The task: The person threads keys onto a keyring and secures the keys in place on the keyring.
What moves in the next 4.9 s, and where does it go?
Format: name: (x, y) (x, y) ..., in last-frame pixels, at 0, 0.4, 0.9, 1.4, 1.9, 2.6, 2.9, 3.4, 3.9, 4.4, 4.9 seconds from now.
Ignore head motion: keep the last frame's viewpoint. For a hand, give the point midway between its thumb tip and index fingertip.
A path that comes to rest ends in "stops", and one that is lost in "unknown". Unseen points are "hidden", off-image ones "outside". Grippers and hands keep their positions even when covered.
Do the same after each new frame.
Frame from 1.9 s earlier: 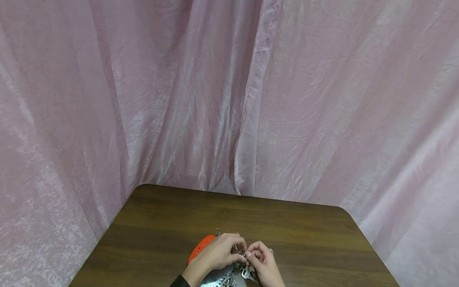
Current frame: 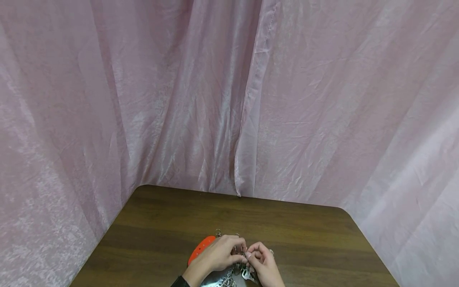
left hand: (244, 256) (244, 256) (244, 257) (245, 256) (244, 255) (245, 254) (245, 254) (244, 253) (243, 252) (243, 250) (240, 244)

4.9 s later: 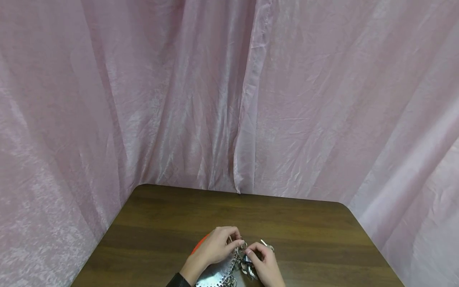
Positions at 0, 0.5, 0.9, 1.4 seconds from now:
left hand: (240, 241) (235, 218) (232, 213) (229, 213)
right hand: (243, 251) (255, 242) (254, 234) (245, 229)

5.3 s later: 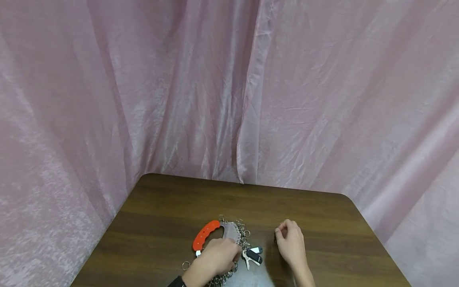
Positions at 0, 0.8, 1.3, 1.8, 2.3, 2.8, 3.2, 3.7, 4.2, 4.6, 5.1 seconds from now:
bunch of keys with black fobs: (252, 256) (250, 253) (248, 260) (248, 260) (248, 260) (249, 260) (249, 261) (249, 261) (249, 262) stops
silver key with black fob: (276, 241) (253, 253) (242, 254) (241, 254) (243, 253) (244, 253) (243, 254) (242, 254) stops
left hand: (232, 263) (236, 238) (236, 237) (235, 237) (236, 243) (235, 245) stops
right hand: (275, 229) (248, 241) (238, 240) (240, 240) (241, 239) (242, 240) (241, 242) stops

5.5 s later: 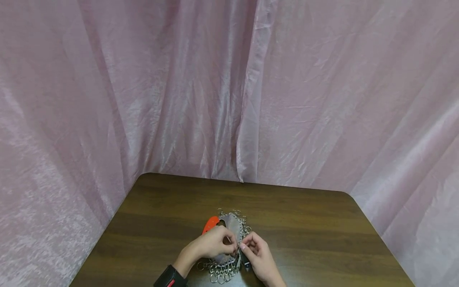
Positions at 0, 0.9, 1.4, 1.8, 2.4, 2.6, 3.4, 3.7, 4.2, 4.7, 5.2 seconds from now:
left hand: (233, 249) (238, 245) stops

